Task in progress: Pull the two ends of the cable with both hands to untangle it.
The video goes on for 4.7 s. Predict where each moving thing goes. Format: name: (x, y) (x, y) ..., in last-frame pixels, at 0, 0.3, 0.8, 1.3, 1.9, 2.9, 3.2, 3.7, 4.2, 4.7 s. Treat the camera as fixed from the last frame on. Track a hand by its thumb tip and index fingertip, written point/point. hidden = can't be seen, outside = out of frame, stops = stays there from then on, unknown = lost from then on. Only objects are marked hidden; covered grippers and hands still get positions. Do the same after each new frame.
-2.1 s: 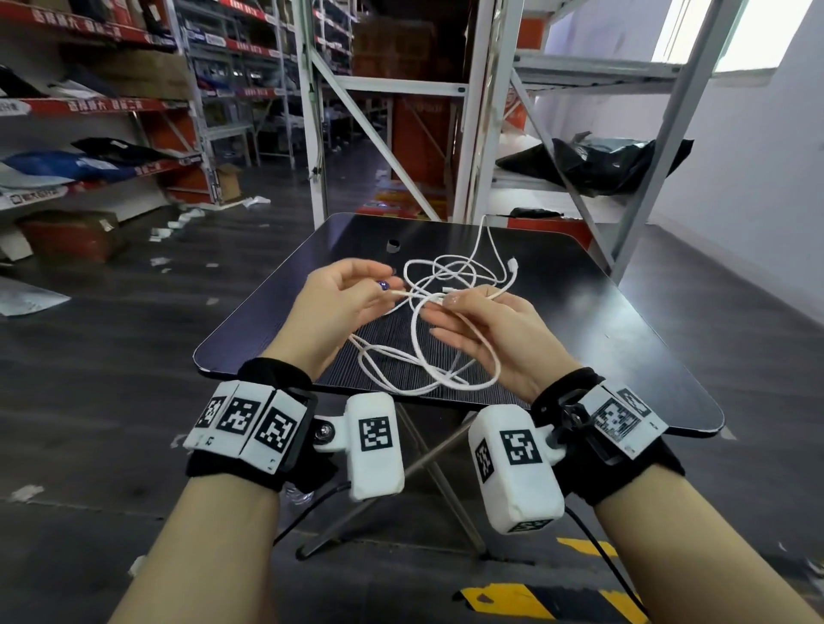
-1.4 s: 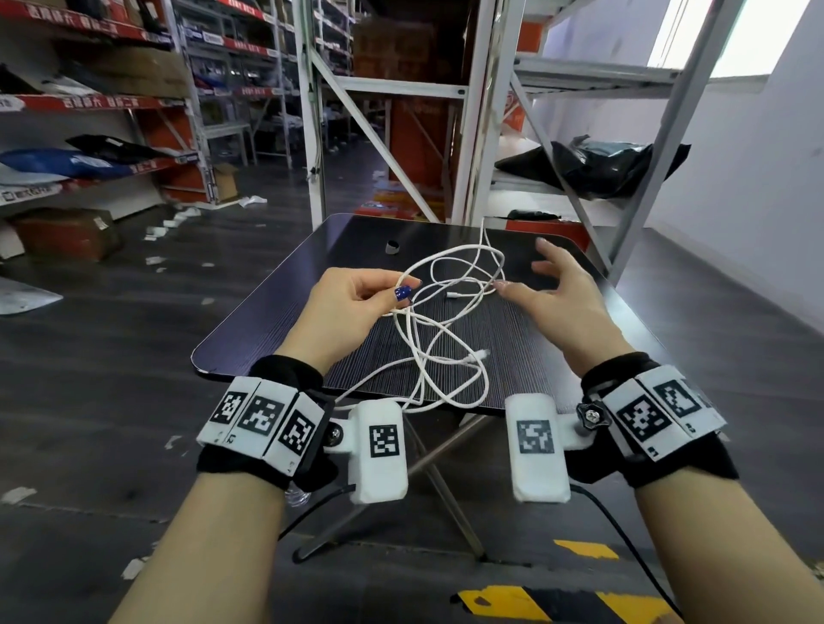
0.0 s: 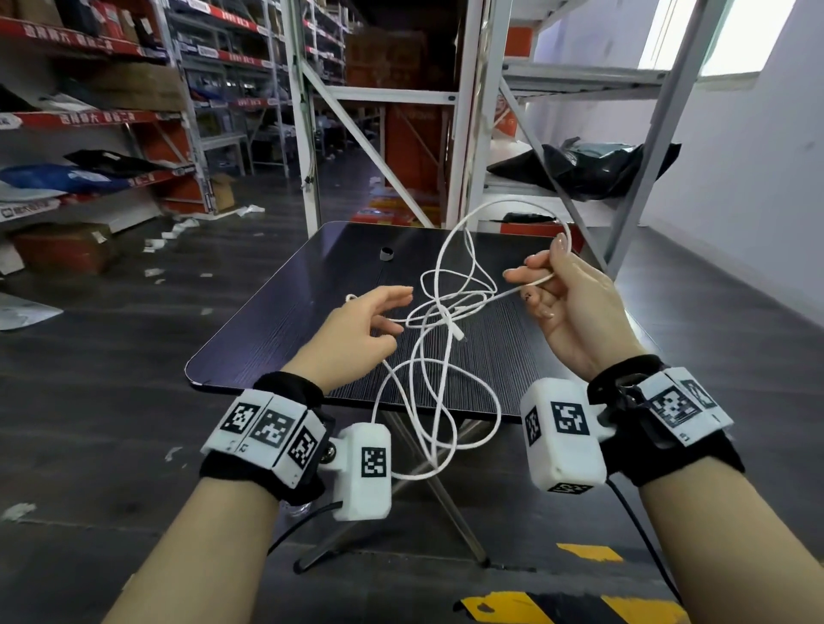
white cable: (447, 322) (449, 328) (433, 324) (429, 334) (427, 330) (412, 339) (405, 340) (403, 336) (401, 337) (414, 323)
left hand: (381, 339)/(417, 290) (413, 321)/(429, 334) (347, 301)/(364, 316) (383, 306)/(385, 321) (407, 335)/(406, 344) (382, 307)/(394, 315) (385, 305)/(395, 314) (350, 286)/(359, 301) (363, 291)/(372, 304) (334, 284)/(342, 295)
right hand: (557, 237)/(531, 262) (573, 244)/(552, 268) (608, 287)/(598, 296) (534, 279)/(516, 302) (490, 251)/(474, 253) (409, 337)/(406, 333) (379, 341)/(380, 337) (441, 294)/(439, 306) (394, 335)/(398, 334) (501, 274)/(504, 275)

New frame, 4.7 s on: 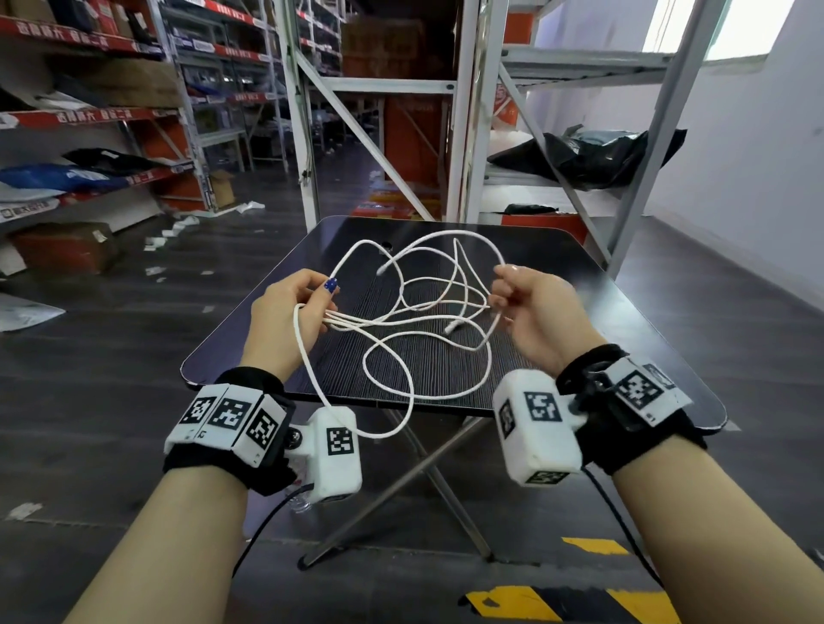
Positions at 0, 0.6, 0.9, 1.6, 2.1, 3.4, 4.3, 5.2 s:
white cable: (412, 319) (426, 319) (427, 317) (400, 312) (417, 301) (419, 317) (442, 303) (497, 293)
left hand: (330, 280)/(339, 292) (294, 279)/(302, 286) (292, 276)/(301, 282) (345, 280)/(350, 275) (357, 300)/(370, 280) (277, 288)/(309, 259) (309, 296)/(323, 264) (393, 333)/(392, 347)
right hand: (502, 267)/(504, 268) (595, 230)/(573, 227) (608, 249)/(591, 244) (414, 318)/(394, 291) (374, 318)/(376, 312) (451, 280)/(447, 285) (527, 241)/(518, 250) (625, 250)/(613, 254)

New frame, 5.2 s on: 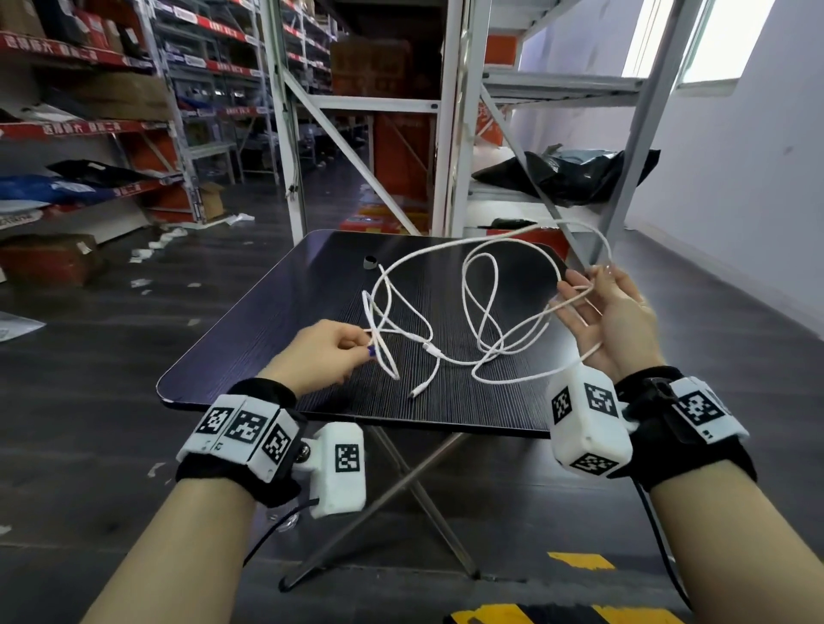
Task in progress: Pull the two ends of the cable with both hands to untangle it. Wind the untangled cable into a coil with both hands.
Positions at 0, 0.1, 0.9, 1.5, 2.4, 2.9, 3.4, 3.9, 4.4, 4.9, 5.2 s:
white cable: (474, 309) (472, 313) (415, 304) (415, 305) (395, 298) (414, 305) (411, 304) (425, 294) (411, 316) (425, 325) (430, 312)
left hand: (373, 348)/(371, 362) (351, 342)/(353, 353) (195, 321)/(208, 324) (242, 306)/(253, 307) (258, 305)/(271, 305) (285, 298)/(303, 290) (297, 269)/(325, 254) (296, 255)/(319, 250) (304, 262)/(334, 248) (341, 278)/(362, 275) (360, 298)/(383, 307)
right hand: (597, 267)/(585, 271) (607, 273)/(595, 276) (616, 299)/(606, 301) (534, 319)/(527, 318) (487, 298)/(509, 309) (488, 272)/(473, 256) (453, 256)/(434, 276) (521, 248)/(486, 261) (470, 265)/(434, 300) (482, 257)/(462, 290) (504, 248)/(480, 272)

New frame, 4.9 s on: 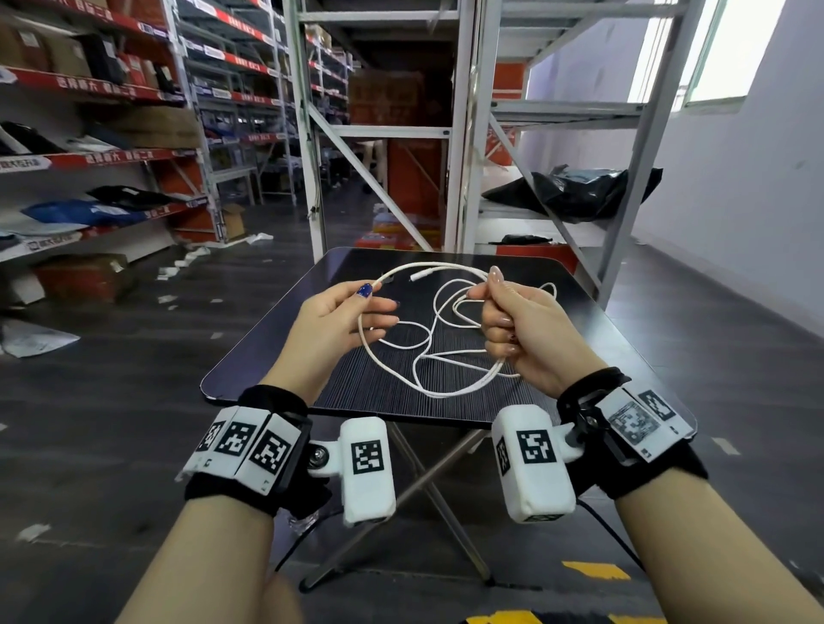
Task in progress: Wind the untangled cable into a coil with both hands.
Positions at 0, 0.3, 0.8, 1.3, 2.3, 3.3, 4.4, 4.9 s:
white cable: (440, 328) (445, 317) (445, 316) (432, 346) (441, 359) (448, 361) stops
left hand: (367, 287)/(385, 284) (383, 305)/(403, 313) (374, 319)/(394, 315) (400, 281)/(421, 297) (390, 338)/(430, 312) (402, 333)/(422, 334) (423, 300)/(407, 317) (412, 299)/(414, 320)
right hand: (491, 268)/(474, 297) (511, 260)/(489, 281) (518, 264)/(498, 283) (460, 279)/(445, 315) (466, 292)/(446, 314) (469, 297)/(463, 325) (430, 318)/(427, 350) (437, 310)/(433, 342)

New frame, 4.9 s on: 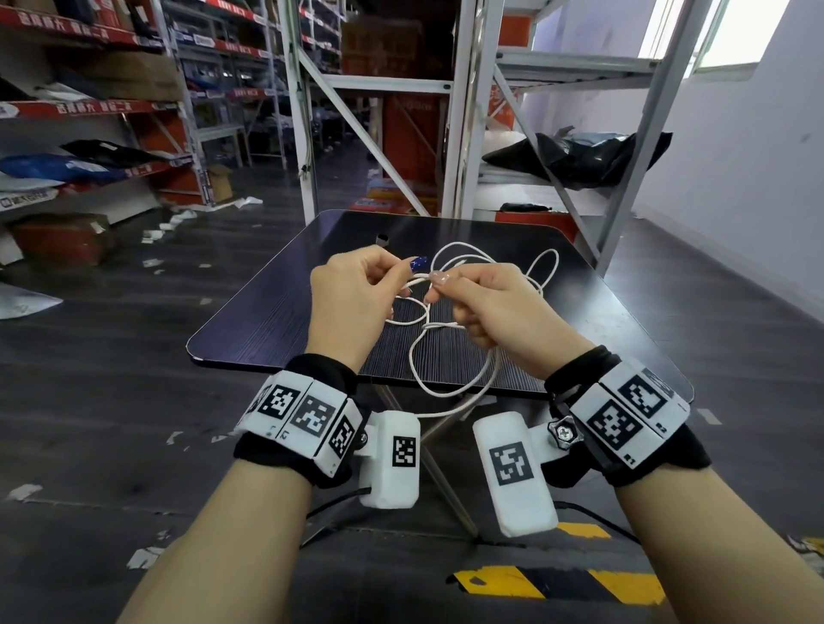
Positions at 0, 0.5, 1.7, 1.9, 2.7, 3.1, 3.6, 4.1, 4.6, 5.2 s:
white cable: (448, 328) (448, 324) (451, 295) (463, 270) (477, 261) (485, 267) (466, 270) (449, 283) (418, 294) (376, 295)
left hand: (411, 257)/(413, 279) (419, 313)/(446, 286) (410, 288)/(390, 279) (403, 267)/(400, 322) (446, 305)/(454, 291) (448, 299)/(460, 298) (422, 284)/(435, 290) (382, 274)/(394, 277) (348, 245)/(358, 275) (303, 235)/(306, 268)
right hand: (438, 268)/(433, 301) (466, 256)/(458, 285) (509, 231)/(490, 241) (539, 217)/(519, 220) (550, 250)/(538, 244) (551, 272)/(553, 268) (522, 276)/(523, 271) (508, 284)/(501, 286) (464, 277)/(444, 285) (448, 264)/(421, 248)

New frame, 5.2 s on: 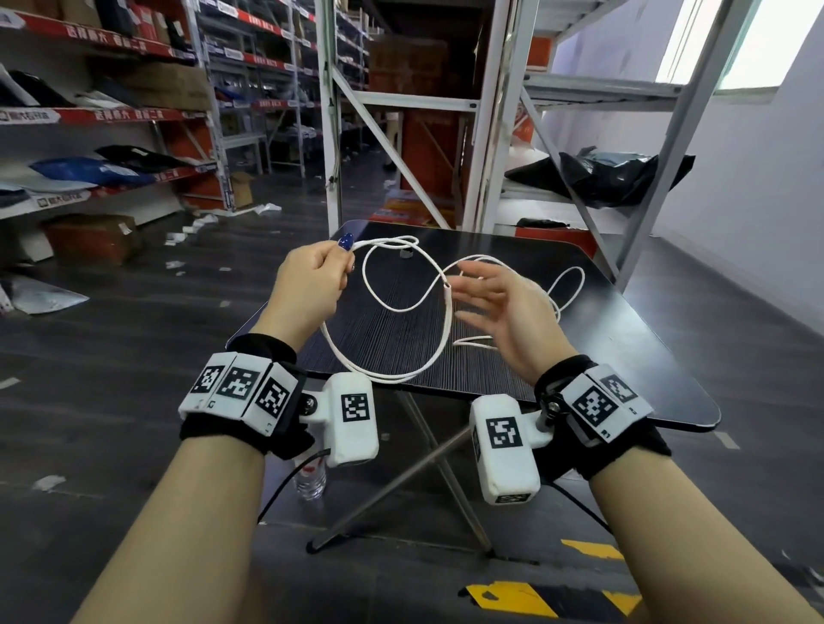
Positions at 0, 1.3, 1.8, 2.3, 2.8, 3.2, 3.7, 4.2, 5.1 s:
white cable: (412, 306) (426, 320) (430, 318) (430, 316) (440, 300) (444, 338) (441, 336) (433, 330) (437, 338)
left hand: (346, 246)/(349, 277) (398, 248)/(375, 284) (369, 234)/(358, 266) (357, 232)/(347, 262) (368, 253)/(355, 276) (408, 264)/(411, 307) (411, 271)/(413, 303) (390, 259)/(386, 284) (398, 272)/(391, 295)
right hand: (483, 279)/(457, 263) (432, 268)/(425, 281) (459, 262)/(449, 289) (464, 320)/(429, 274) (479, 252)/(462, 260) (454, 283)/(443, 301) (453, 277)/(447, 307) (442, 279)/(441, 305) (462, 251)/(430, 273)

